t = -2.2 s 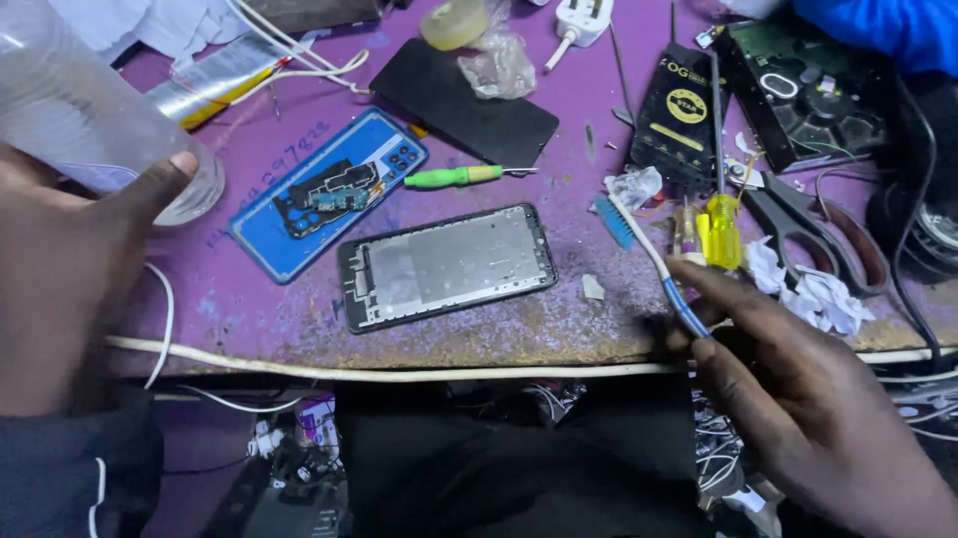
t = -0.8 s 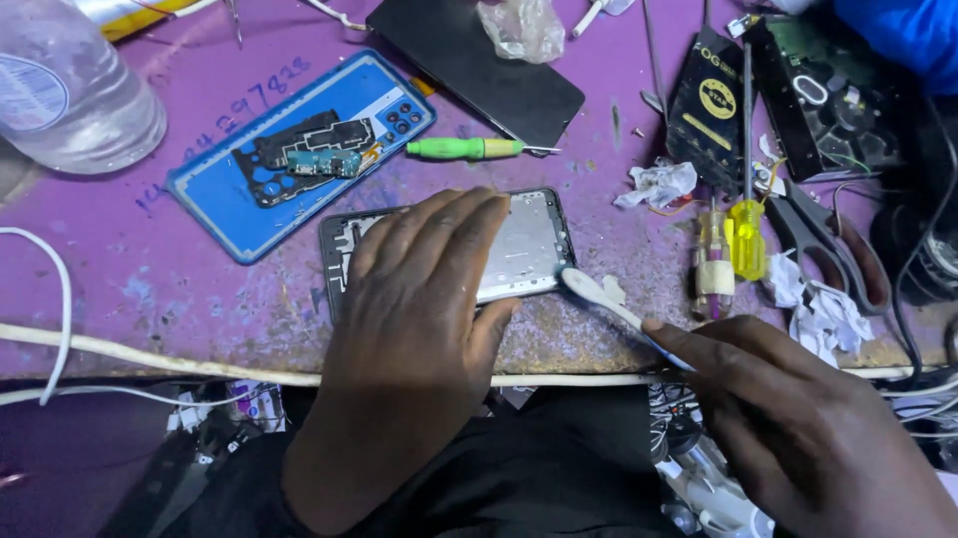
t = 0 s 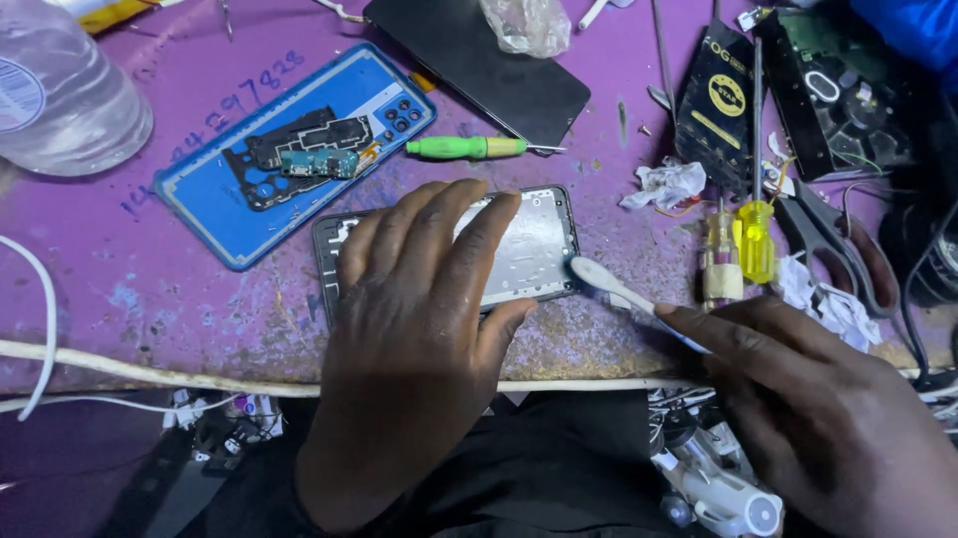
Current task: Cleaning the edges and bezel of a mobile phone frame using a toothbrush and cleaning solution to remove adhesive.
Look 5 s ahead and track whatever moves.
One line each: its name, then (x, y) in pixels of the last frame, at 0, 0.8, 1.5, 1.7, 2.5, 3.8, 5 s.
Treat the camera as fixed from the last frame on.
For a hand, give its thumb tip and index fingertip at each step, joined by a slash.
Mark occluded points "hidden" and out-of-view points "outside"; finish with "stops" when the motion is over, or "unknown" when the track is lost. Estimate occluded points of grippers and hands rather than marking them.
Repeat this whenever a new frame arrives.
right hand: (721, 389)/(658, 316) (724, 383)/(666, 308) (721, 373)/(665, 300) (735, 390)/(665, 316) (734, 404)/(667, 321) (732, 393)/(660, 313) (728, 397)/(663, 317)

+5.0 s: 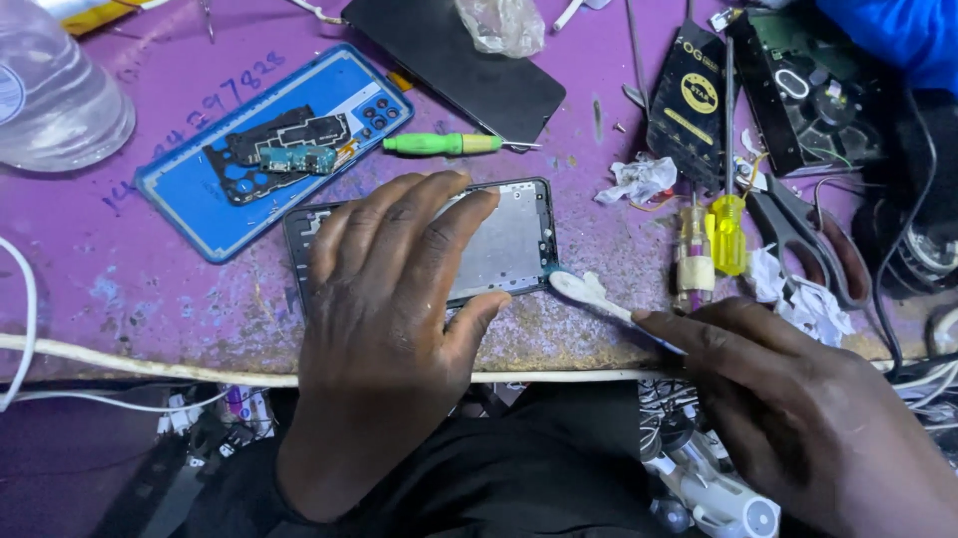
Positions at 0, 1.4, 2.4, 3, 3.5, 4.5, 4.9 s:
blue and white toothbrush: (620, 312) (617, 322) (608, 311) (602, 321) (590, 317) (618, 313) (622, 317)
right hand: (703, 388)/(639, 310) (707, 389)/(640, 309) (711, 378)/(628, 312) (709, 387)/(623, 316) (695, 383)/(609, 313) (721, 370)/(646, 305) (724, 379)/(648, 308)

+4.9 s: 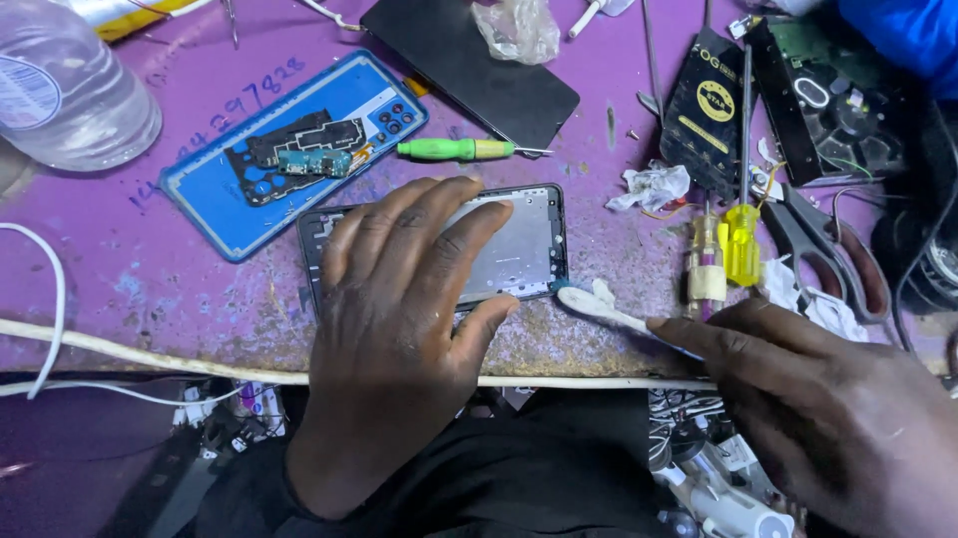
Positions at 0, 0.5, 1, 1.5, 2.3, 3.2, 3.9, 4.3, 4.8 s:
blue and white toothbrush: (633, 323) (629, 287) (629, 318) (610, 278) (629, 321) (634, 318) (626, 323) (650, 296) (631, 341)
right hand: (736, 388)/(660, 314) (724, 374)/(648, 292) (722, 384)/(647, 309) (719, 378)/(634, 284) (722, 391)/(650, 312) (718, 392)/(647, 311) (721, 402)/(638, 312) (736, 375)/(660, 300) (733, 407)/(655, 325)

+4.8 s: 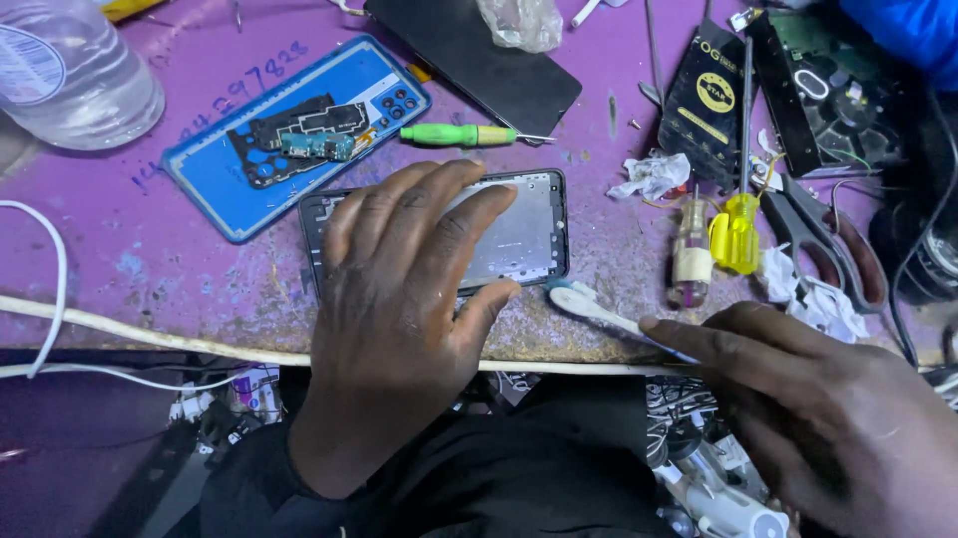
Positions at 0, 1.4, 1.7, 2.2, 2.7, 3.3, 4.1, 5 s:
blue and white toothbrush: (626, 324) hidden (663, 139) stops
black and silver phone frame: (434, 236) (543, 210) (598, 281) (587, 300) (577, 311) (574, 320) stops
left hand: (511, 292)/(500, 193) (611, 188)/(594, 114) (642, 191)/(607, 155) (599, 237)/(582, 208) (590, 247)/(571, 204) (592, 251)/(575, 211) stops
right hand: (727, 389)/(650, 308) (667, 169)/(694, 96) (681, 188)/(658, 134) (623, 219)/(603, 201) (614, 229)/(599, 212) (613, 233)/(601, 218) stops

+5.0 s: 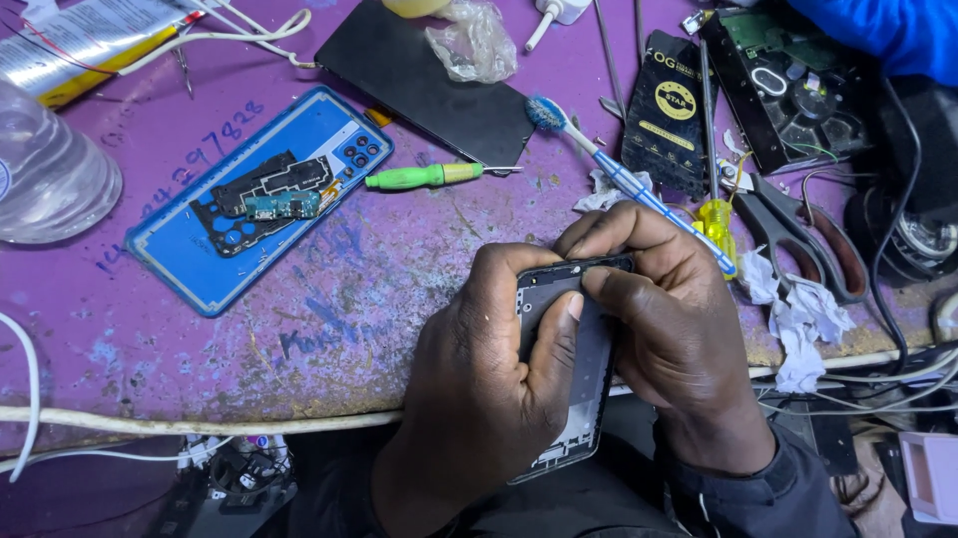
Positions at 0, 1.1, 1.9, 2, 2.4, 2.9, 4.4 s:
right hand: (587, 276)/(583, 261) (589, 275)/(584, 260) (591, 270)/(582, 259) (594, 271)/(581, 260) (596, 267)/(580, 257) (607, 274)/(576, 255) (590, 267)/(578, 253)

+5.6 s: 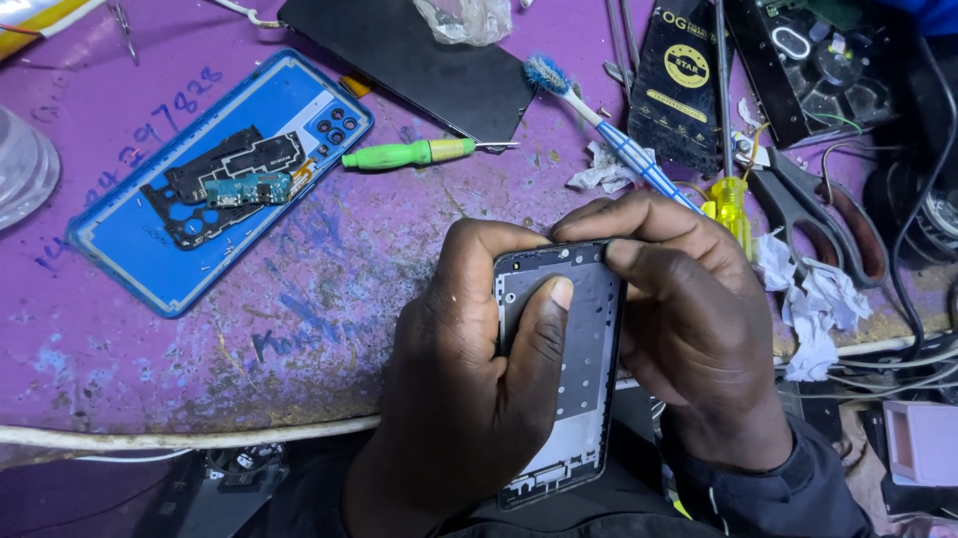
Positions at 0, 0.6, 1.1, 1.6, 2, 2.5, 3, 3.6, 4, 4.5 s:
right hand: (611, 249)/(567, 235) (609, 259)/(572, 234) (613, 252)/(567, 235) (620, 251)/(570, 233) (602, 255)/(575, 238) (623, 252)/(572, 237) (587, 263)/(575, 239) (584, 258)/(573, 237) (602, 258)/(567, 237) (617, 253)/(562, 237)

